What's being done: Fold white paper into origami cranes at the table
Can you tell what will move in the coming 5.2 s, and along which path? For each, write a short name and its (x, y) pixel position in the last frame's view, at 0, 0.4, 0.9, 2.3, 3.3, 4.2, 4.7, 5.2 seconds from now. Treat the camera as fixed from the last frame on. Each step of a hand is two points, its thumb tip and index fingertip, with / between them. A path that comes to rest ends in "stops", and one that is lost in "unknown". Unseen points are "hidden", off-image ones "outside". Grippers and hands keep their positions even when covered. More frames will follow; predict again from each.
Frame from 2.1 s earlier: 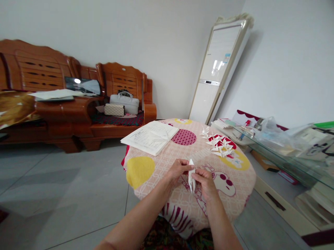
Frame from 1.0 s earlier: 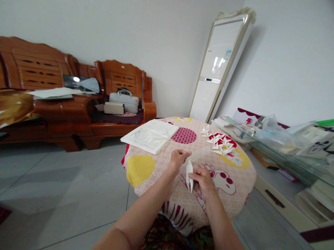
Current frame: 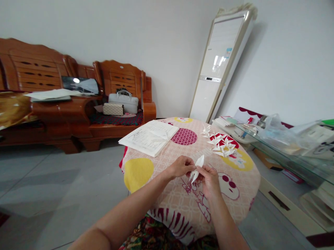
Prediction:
partly folded white paper crane: (197, 169) (193, 163) (190, 162) (189, 160) (190, 162) stops
left hand: (197, 168)/(193, 172) (191, 161)/(190, 162) (191, 155)/(192, 155) (191, 168)/(189, 168) (188, 167)/(188, 169) (187, 163)/(191, 164) (187, 163)/(191, 164) (187, 164)/(192, 161)
right hand: (197, 167)/(198, 171) (196, 160)/(197, 163) (190, 164)/(194, 168) (196, 169)/(193, 169) (192, 169)/(190, 171) (196, 166)/(190, 164) (196, 165)/(192, 167) (194, 168)/(191, 165)

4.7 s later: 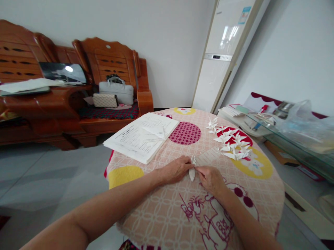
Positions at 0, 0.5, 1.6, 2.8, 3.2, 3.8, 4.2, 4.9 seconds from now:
left hand: (188, 171)/(194, 171) (188, 172)/(195, 168) (190, 171)/(190, 173) (190, 165)/(190, 166) (190, 163)/(189, 165) (191, 164)/(188, 166) (190, 164)/(188, 164) (191, 165)/(191, 160)
right hand: (200, 172)/(195, 174) (198, 177)/(194, 171) (198, 173)/(198, 179) (197, 166)/(197, 170) (196, 165)/(196, 170) (197, 166)/(196, 171) (196, 166)/(196, 169) (198, 169)/(197, 168)

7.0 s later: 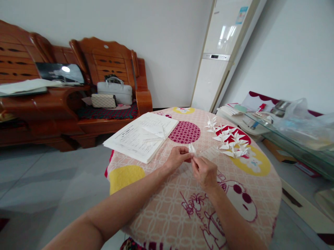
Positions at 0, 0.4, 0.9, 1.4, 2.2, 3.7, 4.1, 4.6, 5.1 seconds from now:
partly folded white paper crane: (192, 151) (194, 161) (192, 170) (190, 171) (191, 169) (192, 163) stops
left hand: (196, 155)/(191, 157) (196, 157)/(192, 159) (194, 162)/(190, 166) (189, 166)/(192, 160) (188, 174)/(187, 173) (187, 165)/(186, 168) stops
right hand: (195, 160)/(193, 165) (195, 158)/(195, 162) (193, 164)/(197, 171) (193, 167)/(194, 170) (197, 174)/(190, 171) (194, 167)/(195, 173) (194, 167)/(193, 170) stops

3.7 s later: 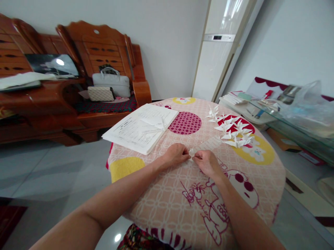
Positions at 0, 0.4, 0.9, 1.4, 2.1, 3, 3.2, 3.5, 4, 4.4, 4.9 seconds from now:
partly folded white paper crane: (192, 153) (192, 154) (193, 153) (193, 153) (195, 155) (192, 157) (193, 156) (191, 157) (194, 156) (195, 155) (200, 155)
left hand: (188, 156)/(187, 158) (188, 156)/(187, 157) (188, 157)/(187, 158) (189, 157)/(187, 156) (194, 164)/(191, 163) (193, 163)/(187, 166) (194, 162)/(189, 166) (193, 160)/(188, 164) (195, 162)/(190, 166) (193, 162)/(189, 166) (195, 161)/(194, 162)
right hand: (195, 158)/(195, 163) (194, 158)/(194, 161) (194, 158)/(195, 160) (194, 158)/(195, 159) (198, 162)/(195, 163) (193, 164)/(192, 170) (195, 164)/(196, 174) (193, 164)/(192, 173) (197, 163)/(198, 174) (197, 164)/(197, 175) (201, 162)/(198, 171)

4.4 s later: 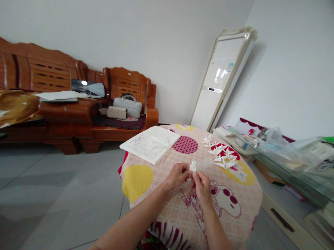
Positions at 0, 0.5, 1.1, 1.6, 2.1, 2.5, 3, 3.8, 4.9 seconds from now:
partly folded white paper crane: (193, 167) (197, 167) (196, 167) (195, 167) (194, 169) (194, 169) (193, 170) (193, 170) (195, 175)

